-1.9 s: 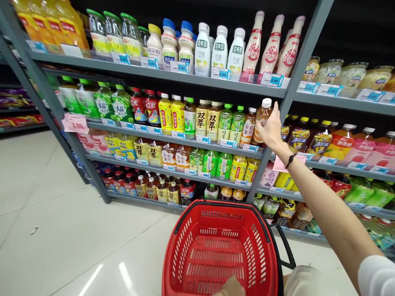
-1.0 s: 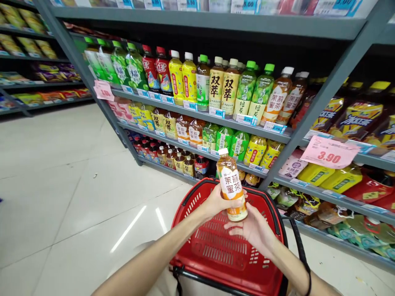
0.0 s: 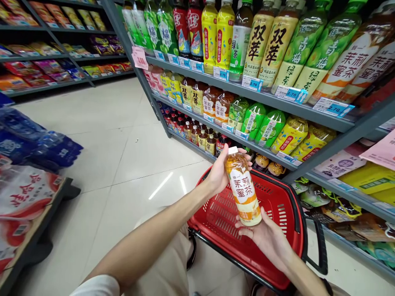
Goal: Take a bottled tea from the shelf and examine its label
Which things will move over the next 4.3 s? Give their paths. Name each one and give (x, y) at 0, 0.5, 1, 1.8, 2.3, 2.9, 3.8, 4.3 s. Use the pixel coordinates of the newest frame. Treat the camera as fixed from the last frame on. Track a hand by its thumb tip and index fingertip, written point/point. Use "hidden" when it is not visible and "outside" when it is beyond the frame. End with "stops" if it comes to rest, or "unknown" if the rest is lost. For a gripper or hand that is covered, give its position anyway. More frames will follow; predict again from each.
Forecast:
jasmine honey tea bottle with white cap: (243, 187) (245, 187) (245, 186) (249, 185) (254, 182) (254, 183) (260, 182) (256, 184)
left hand: (231, 143)/(246, 153) (229, 142)/(246, 154) (230, 141)/(244, 156) (249, 162)/(250, 145) (252, 167)/(251, 142) (256, 173)/(255, 161) (256, 172)/(254, 162) (247, 158)/(255, 161)
right hand: (260, 207)/(243, 210) (262, 214)/(257, 205) (256, 219)/(251, 202) (264, 218)/(254, 204) (269, 212)/(256, 206) (266, 213)/(257, 207) (278, 208)/(259, 211) (273, 215)/(266, 209)

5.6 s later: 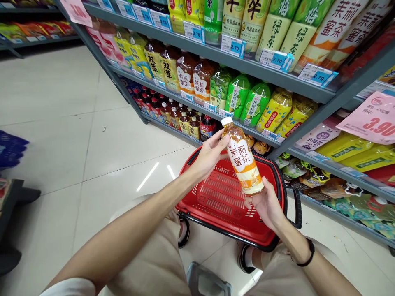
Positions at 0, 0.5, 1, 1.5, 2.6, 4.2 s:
jasmine honey tea bottle with white cap: (242, 156) (239, 158) (237, 156) (237, 162) (234, 166) (256, 188)
left hand: (231, 136)/(234, 132) (231, 135)/(236, 128) (234, 139)/(234, 131) (239, 146)/(241, 132) (243, 153)/(242, 138) (247, 184)/(248, 176)
right hand: (261, 176)/(245, 178) (256, 181)/(241, 183) (251, 181)/(245, 177) (253, 179)/(237, 189) (252, 178)/(237, 190) (274, 195)/(272, 197)

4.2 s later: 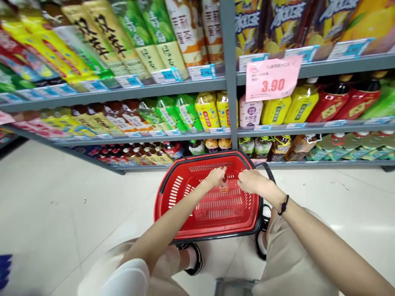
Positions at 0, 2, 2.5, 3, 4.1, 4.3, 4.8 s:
jasmine honey tea bottle with white cap: (187, 26) (187, 26) (187, 26) (187, 26) (195, 159) (195, 189) (185, 185)

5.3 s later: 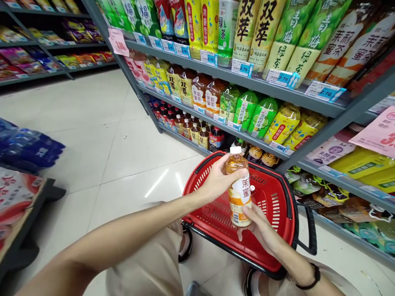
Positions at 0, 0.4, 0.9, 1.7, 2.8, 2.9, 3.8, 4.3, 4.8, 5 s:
jasmine honey tea bottle with white cap: (239, 187) (242, 190) (242, 189) (240, 193) (243, 176) (243, 175) (243, 176) (234, 179) stops
left hand: (249, 171)/(245, 156) (256, 176)/(250, 160) (254, 172)/(250, 158) (254, 175)/(249, 162) (236, 150)/(240, 149) (235, 149)/(241, 152) (234, 148)/(243, 156) (226, 143)/(239, 154) (228, 146)/(239, 155) (230, 148)/(240, 157)
right hand: (242, 206)/(232, 201) (244, 211)/(235, 211) (246, 209)/(237, 211) (244, 212)/(235, 223) (249, 207)/(263, 183) (249, 206)/(259, 185) (246, 207)/(257, 193) (247, 210)/(237, 207) (240, 213)/(246, 196) (238, 212)/(245, 195)

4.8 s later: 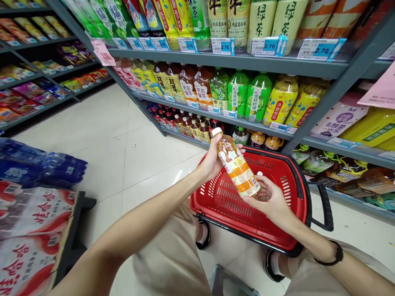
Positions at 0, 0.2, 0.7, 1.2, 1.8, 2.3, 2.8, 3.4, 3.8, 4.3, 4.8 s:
left hand: (221, 133)/(235, 141) (223, 134)/(236, 143) (217, 132)/(229, 138) (217, 133)/(228, 138) (220, 134)/(228, 139) (219, 133)/(229, 137) (224, 135)/(234, 137) (223, 134)/(232, 136) (230, 142)/(237, 136) (226, 137)/(230, 132) (227, 142)/(230, 131)
right hand: (242, 197)/(248, 181) (241, 197)/(248, 180) (245, 192)/(237, 192) (239, 198)/(253, 183) (245, 194)/(256, 180) (255, 183)/(245, 189) (262, 176)/(246, 196) (255, 177)/(252, 178) (263, 172)/(249, 183) (247, 186)/(253, 170) (263, 168)/(250, 179)

